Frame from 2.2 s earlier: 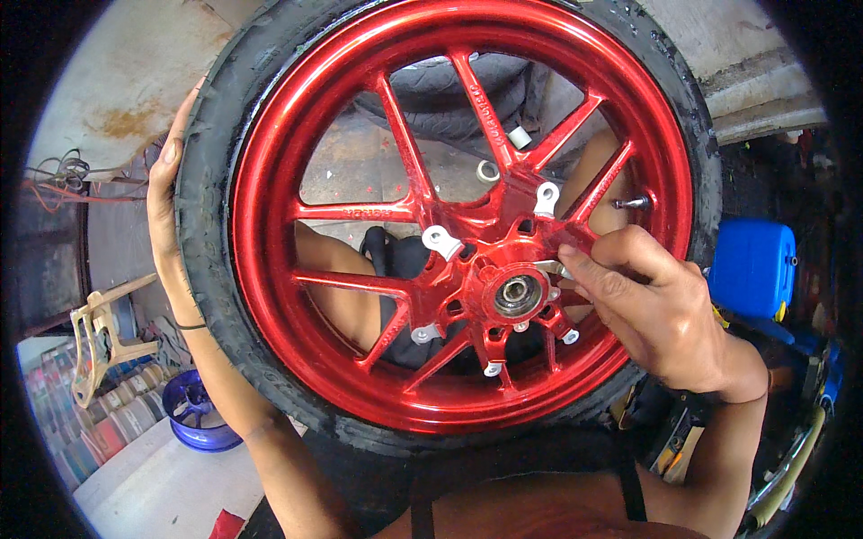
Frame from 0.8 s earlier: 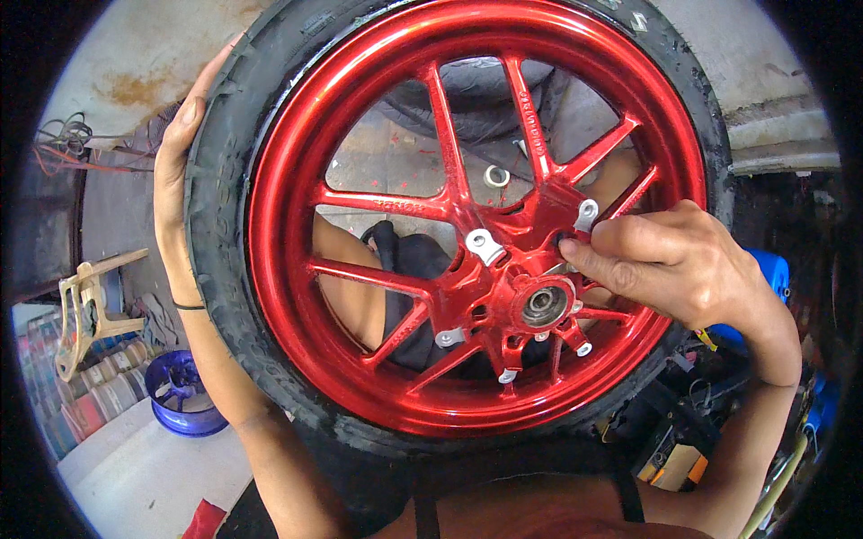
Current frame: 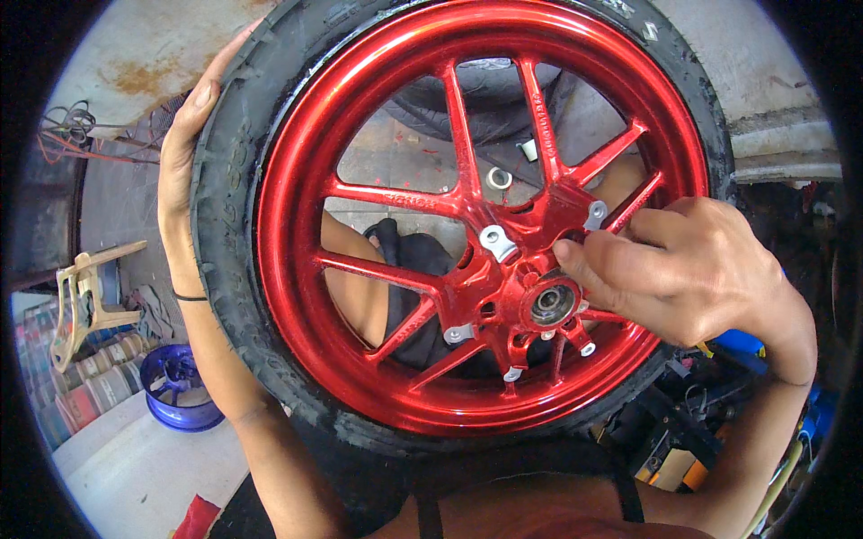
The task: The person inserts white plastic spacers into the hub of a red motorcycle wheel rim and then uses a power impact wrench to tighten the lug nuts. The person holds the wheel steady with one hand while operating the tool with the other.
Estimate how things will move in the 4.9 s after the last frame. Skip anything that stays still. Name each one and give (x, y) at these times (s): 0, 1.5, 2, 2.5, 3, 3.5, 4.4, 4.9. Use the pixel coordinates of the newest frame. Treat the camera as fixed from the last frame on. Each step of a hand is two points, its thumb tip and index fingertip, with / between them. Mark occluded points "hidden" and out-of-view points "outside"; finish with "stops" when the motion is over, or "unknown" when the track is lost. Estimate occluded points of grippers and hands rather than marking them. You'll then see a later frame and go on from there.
red motorcycle wheel with black tire: (488, 232) (546, 281) (570, 295) (573, 288) (553, 287) (486, 238) (525, 287) (520, 265)
thin craft knife with white handle: (561, 269) (751, 244) (739, 233) (716, 206) (695, 180) (690, 243) (668, 335) (599, 270)
left hand: (196, 84)/(246, 46) (341, 269)/(331, 237) (457, 267)/(447, 256) (62, 336)/(48, 318) (441, 371)/(362, 296) (478, 368)/(422, 262) (414, 294)/(483, 198) (290, 243)/(200, 119)
right hand: (619, 276)/(593, 251) (745, 261)/(746, 240) (737, 244)/(737, 228) (718, 212)/(712, 197) (709, 182)/(699, 168) (716, 151)/(706, 136) (689, 332)/(688, 318) (627, 301)/(627, 266)

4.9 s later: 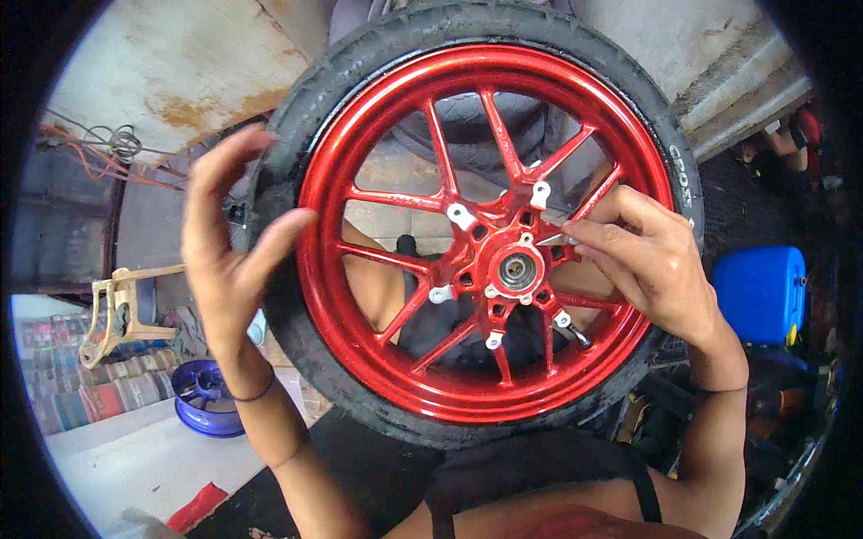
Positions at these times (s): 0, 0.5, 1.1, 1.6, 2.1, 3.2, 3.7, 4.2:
red motorcycle wheel with black tire: (488, 240) (475, 227) (468, 223) (463, 226) (461, 227) (456, 231) (463, 228) (463, 228)
thin craft knife with white handle: (558, 237) (545, 246) (545, 245) (546, 246) (536, 244) (526, 247) (522, 240) (583, 220)
left hand: (309, 220)/(254, 136) (291, 247)/(220, 169) (302, 249)/(219, 163) (303, 245)/(218, 161) (300, 244)/(217, 161) (297, 239)/(215, 158) (280, 227)/(235, 179) (481, 269)/(479, 247)
right hand: (593, 265)/(580, 228) (576, 260)/(560, 229) (578, 271)/(555, 225) (580, 275)/(553, 228) (577, 250)/(547, 225) (563, 255)/(532, 232) (555, 244)/(524, 218) (610, 230)/(588, 198)

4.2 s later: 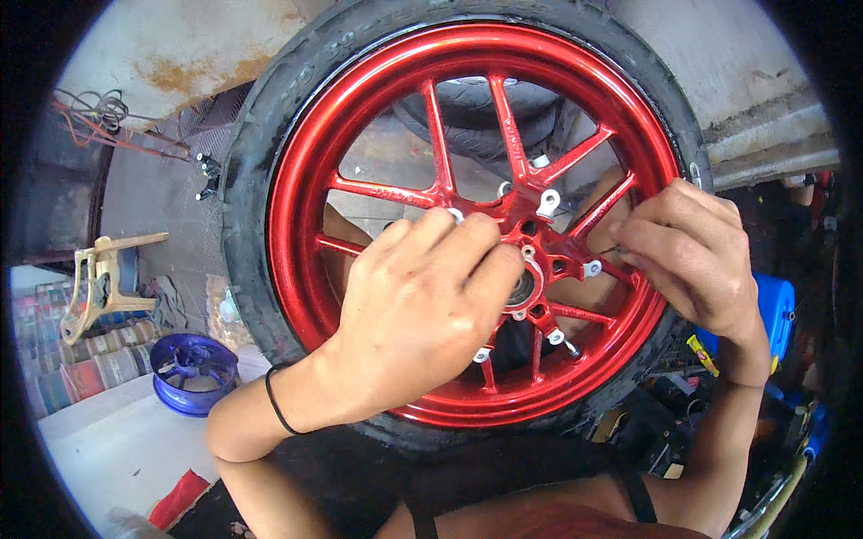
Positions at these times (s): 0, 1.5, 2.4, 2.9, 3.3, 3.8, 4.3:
thin craft knife with white handle: (612, 249) (520, 255) (563, 209) (558, 192) (564, 183) (552, 196) (535, 195)
left hand: (496, 282)/(499, 260) (212, 280)/(214, 265) (213, 279)/(217, 265) (329, 302)/(310, 277) (491, 300)/(485, 273) (456, 316)/(443, 277) (403, 298)/(387, 287)
right hand: (636, 262)/(624, 230) (572, 277)/(536, 233) (569, 280)/(535, 249) (558, 273)/(517, 242) (588, 245)/(539, 206) (571, 255)/(529, 220) (556, 251)/(518, 226)

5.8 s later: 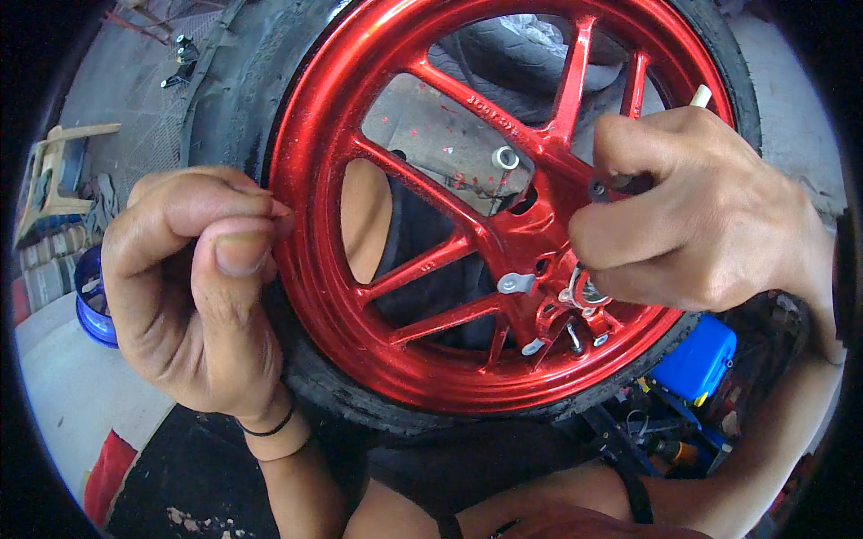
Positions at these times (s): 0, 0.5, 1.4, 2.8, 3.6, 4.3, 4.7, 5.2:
thin craft knife with white handle: (645, 175) (673, 184) (671, 179) (643, 176) (721, 243) (692, 307) (685, 275) (671, 231)
left hand: (225, 231)/(218, 204) (208, 255)/(200, 218) (210, 263)/(207, 216) (214, 246)/(202, 199) (550, 290)/(556, 266) (332, 295)/(317, 286) (502, 377)/(493, 320) (507, 357)/(501, 353)
right hand: (637, 282)/(614, 255) (674, 270)/(648, 232) (644, 257)/(648, 251) (627, 256)/(631, 253) (704, 296)/(702, 254) (687, 318)/(696, 297) (624, 350)/(655, 328) (652, 322)/(652, 286)

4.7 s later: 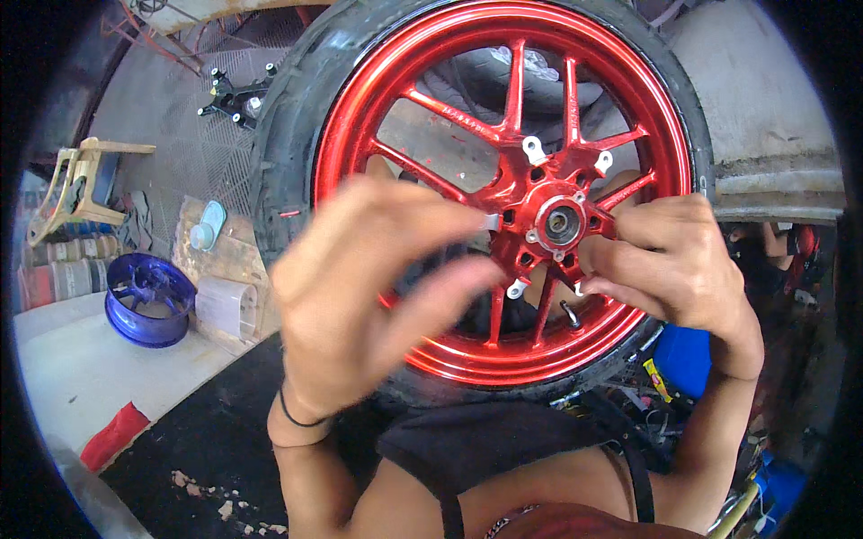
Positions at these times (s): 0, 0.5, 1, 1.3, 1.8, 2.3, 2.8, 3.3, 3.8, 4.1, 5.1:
red motorcycle wheel with black tire: (504, 194) (504, 194) (504, 194) (504, 194) (504, 194) (504, 194) (504, 194) (476, 191) (452, 177) (475, 186) (487, 189)
thin craft knife with white handle: (624, 204) (601, 172) (577, 143) (567, 132) (552, 132) (577, 128) (758, 232) (615, 298) (602, 314) (598, 324) hidden
black power polisher with round sanding pad: hidden hidden hidden hidden hidden hidden hidden (530, 329) (530, 329) (530, 329) (724, 368)
left hand: (473, 283)/(454, 224) (483, 283)/(472, 268) (329, 261)/(306, 261) (319, 253)/(301, 253) (313, 253)/(297, 257) (335, 255)/(307, 257) (514, 239)/(498, 221) (370, 122)/(364, 120) (338, 37)/(341, 24) (298, 123)/(298, 106) (618, 460)/(661, 372)
right hand: (595, 288)/(615, 259) (610, 253)/(597, 218) (595, 198)/(572, 167) (587, 205)/(567, 177) (587, 214)/(556, 186) (597, 190)/(589, 161) (748, 243)/(759, 218) (610, 299)/(612, 296) (599, 306)/(602, 309) (555, 317)/(562, 335) (730, 417)/(726, 357)

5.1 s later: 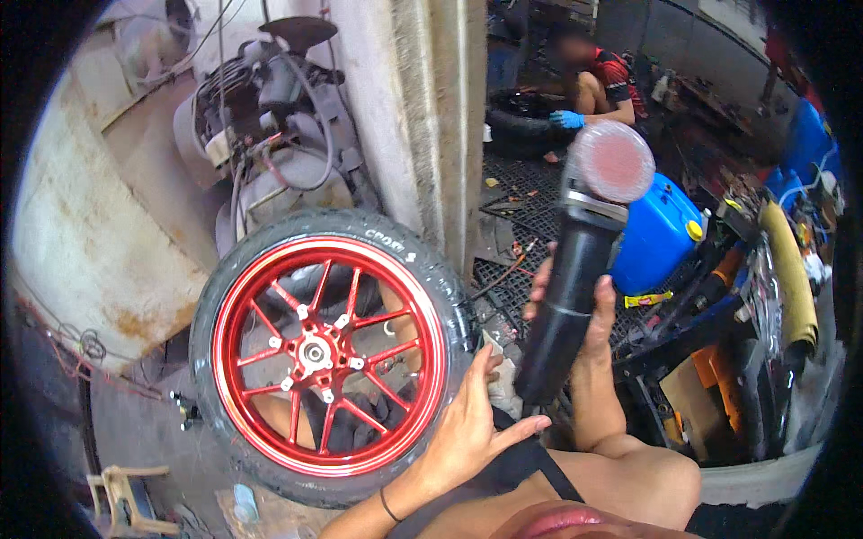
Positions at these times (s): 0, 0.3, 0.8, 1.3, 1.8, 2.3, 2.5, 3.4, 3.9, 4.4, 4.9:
black power polisher with round sanding pad: (577, 263) (492, 246) (456, 213) (471, 237) (457, 244) (397, 272) (396, 227) (426, 317) (413, 317) (391, 330) (385, 328)
left hand: (544, 422)/(484, 345) (541, 398)/(469, 327) (500, 371)/(423, 299) (513, 388)/(436, 320) (524, 422)/(468, 333) (493, 428)/(373, 356) (486, 425)/(462, 389) (456, 408)/(386, 357) (421, 398)/(400, 349) (389, 405)/(388, 352) (387, 401)/(370, 351)
right hand: (611, 278)/(552, 262) (558, 262)/(469, 257) (539, 207)/(409, 211) (549, 241)/(421, 237) (499, 237)/(379, 272) (378, 297)/(358, 296) (374, 235)/(343, 248) (390, 334)/(411, 330) (353, 343)/(398, 316) (322, 366)/(377, 324) (335, 353)/(374, 326)

